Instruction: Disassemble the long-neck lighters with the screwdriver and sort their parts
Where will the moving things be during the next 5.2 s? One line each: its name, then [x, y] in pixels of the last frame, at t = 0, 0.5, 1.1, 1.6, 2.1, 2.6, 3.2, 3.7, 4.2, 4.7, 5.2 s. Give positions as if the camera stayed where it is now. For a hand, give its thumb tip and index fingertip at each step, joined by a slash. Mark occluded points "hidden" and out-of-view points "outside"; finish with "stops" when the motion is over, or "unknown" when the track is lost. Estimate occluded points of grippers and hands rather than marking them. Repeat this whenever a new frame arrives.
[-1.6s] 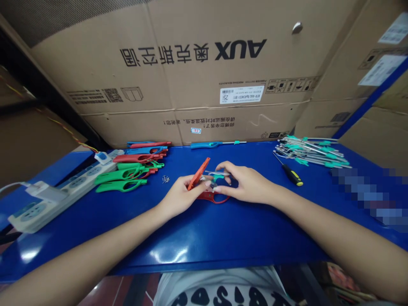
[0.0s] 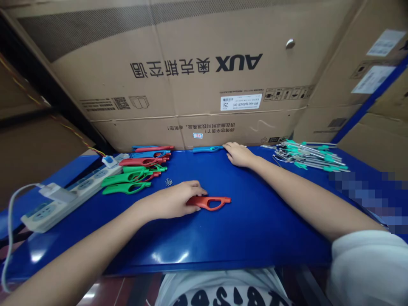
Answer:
red lighter shell, upper half: [207, 202] [129, 173] [128, 182] [128, 188] [122, 198] [124, 199] [120, 198] stops
red lighter shell, lower half: [207, 205] [129, 175] [128, 184] [128, 191] [122, 202] [124, 203] [120, 200] stops
blue lighter shell, upper half: [207, 150] [205, 179] [206, 189] [207, 195] [207, 195] [207, 197] [206, 200] [215, 197] [214, 199] [212, 185] [201, 161]
blue lighter shell, lower half: [207, 151] [206, 181] [207, 192] [208, 199] [208, 199] [208, 200] [207, 203] [215, 201] [215, 203] [215, 195] [215, 195]
lighter mechanism with metal neck: [222, 148] [222, 179] [221, 189] [222, 194] [222, 194] [222, 195] [221, 198] [223, 197] [222, 200] [223, 183] [222, 185]
left hand: [197, 207]/[210, 200] [132, 177]/[138, 171] unknown
right hand: [228, 154]/[223, 148] [238, 183]/[234, 179] [220, 197]/[225, 186] [219, 204]/[227, 189] [219, 204]/[227, 189] [222, 205]/[228, 190] [221, 210]/[227, 192] [222, 209]/[229, 195] [223, 213]/[229, 198] [224, 186]/[223, 182] [226, 181]/[228, 186]

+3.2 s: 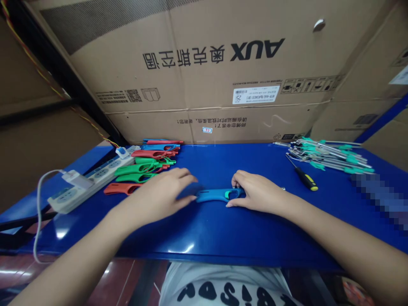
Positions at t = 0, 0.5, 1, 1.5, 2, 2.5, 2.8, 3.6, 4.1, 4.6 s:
blue lighter shell, upper half: [215, 195] [224, 193] [224, 195] [222, 181] [212, 155] [215, 185] [214, 179] [212, 166] [216, 177] [219, 186]
blue lighter shell, lower half: [215, 198] [224, 196] [224, 199] [224, 190] stops
lighter mechanism with metal neck: [230, 194] [232, 193] [232, 196] [234, 179] [232, 181] [230, 182] [232, 177] [232, 177] [275, 140] hidden
left hand: [193, 197]/[196, 184] [221, 200]/[225, 192] [224, 204]/[227, 194] [223, 189]/[223, 181] [211, 169]/[213, 167] [217, 188]/[218, 185] [210, 181]/[209, 181] [224, 175]/[223, 175] [219, 186]/[220, 180] [219, 195]/[221, 185]
right hand: [228, 205]/[235, 189] [229, 205]/[237, 191] [230, 209]/[237, 194] [233, 182]/[231, 178] [235, 177]/[237, 183] [234, 179]/[234, 183] [240, 171]/[241, 178] [226, 187]/[224, 178] [266, 146]/[273, 150] unknown

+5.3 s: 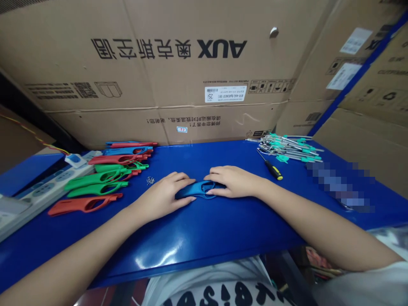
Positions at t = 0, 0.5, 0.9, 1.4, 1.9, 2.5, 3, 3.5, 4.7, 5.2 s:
blue lighter shell, upper half: [195, 189] [154, 154] [116, 144] stops
blue lighter shell, lower half: [198, 193] [154, 157] [117, 147] stops
green lighter shell, upper half: [96, 179] [96, 179] [96, 179] [106, 177] [203, 188] [199, 185] [199, 182] [202, 182] [197, 177] [197, 177]
green lighter shell, lower half: [96, 182] [96, 182] [96, 182] [106, 181] [204, 191] [199, 189] [199, 187] [207, 201] [205, 194] [196, 191]
left hand: [194, 197]/[198, 182] [147, 161]/[145, 156] [105, 156]/[108, 148] [113, 174]/[109, 179] [213, 204]/[211, 195] [191, 194]/[195, 186] [191, 192]/[195, 175] [192, 190]/[194, 172] [197, 201]/[203, 193] [185, 197]/[192, 190]
right hand: [208, 196]/[204, 182] [211, 190]/[213, 183] [211, 189]/[213, 183] [212, 190]/[214, 184] [223, 172]/[212, 168] [217, 190]/[220, 191] [217, 184]/[220, 185] [220, 193]/[231, 192] unknown

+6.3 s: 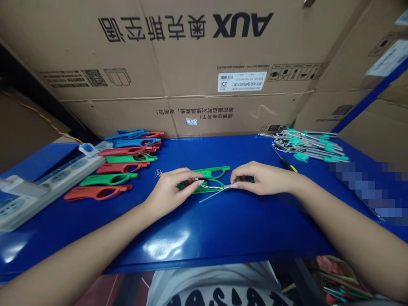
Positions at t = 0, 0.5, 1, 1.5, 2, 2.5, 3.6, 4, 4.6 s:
right hand: [233, 187]/[235, 190] [233, 185]/[233, 185] [235, 187]/[236, 188] [236, 188]/[238, 192] [235, 187]/[239, 190] [222, 194]/[222, 189] [227, 194]/[226, 190] [223, 190]/[224, 188] [226, 192]/[224, 192]

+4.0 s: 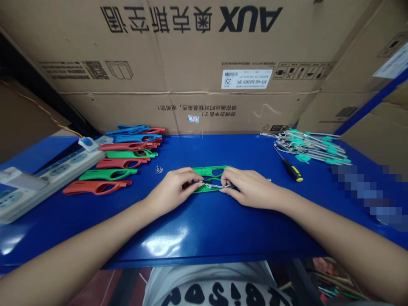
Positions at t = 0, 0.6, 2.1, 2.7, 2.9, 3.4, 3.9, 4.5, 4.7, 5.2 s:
green lighter shell, lower half: [207, 188] [206, 187] [210, 194] [210, 194] [210, 194] [213, 194] stops
metal lighter neck with wires and teal collar: [234, 185] [234, 185] [253, 179] [254, 179] [254, 179] [254, 179] [237, 190] stops
left hand: [202, 183]/[205, 183] [202, 182]/[203, 184] [210, 199]/[215, 184] [211, 201]/[215, 189] [211, 201]/[215, 191] [211, 201]/[212, 196] [203, 202]/[219, 198] [202, 202]/[216, 202] stops
right hand: [224, 189]/[225, 187] [227, 191]/[224, 191] [216, 186]/[223, 190] [216, 188]/[223, 191] [216, 187]/[223, 191] [218, 186]/[224, 190] [231, 198]/[226, 196] [229, 202]/[222, 199] [229, 202]/[221, 202] [229, 204]/[224, 201]

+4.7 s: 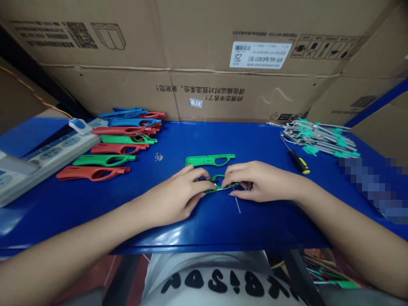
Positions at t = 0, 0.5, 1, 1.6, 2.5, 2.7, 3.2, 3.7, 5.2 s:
metal lighter neck with wires and teal collar: [240, 184] [239, 183] [237, 184] [236, 185] [236, 185] [243, 183] [256, 177] stops
left hand: [204, 193]/[219, 192] [203, 192]/[218, 192] [203, 193]/[218, 192] [200, 196]/[222, 189] [198, 199]/[224, 192] [197, 198]/[225, 191] [205, 188]/[223, 186] [205, 187]/[223, 178] [207, 186]/[223, 177]
right hand: [233, 193]/[224, 192] [233, 194]/[227, 191] [232, 184]/[230, 189] [232, 184]/[232, 189] [232, 185]/[234, 188] [234, 177]/[235, 179] [309, 135]/[309, 135] [308, 151]/[306, 150] [244, 148]/[251, 147]

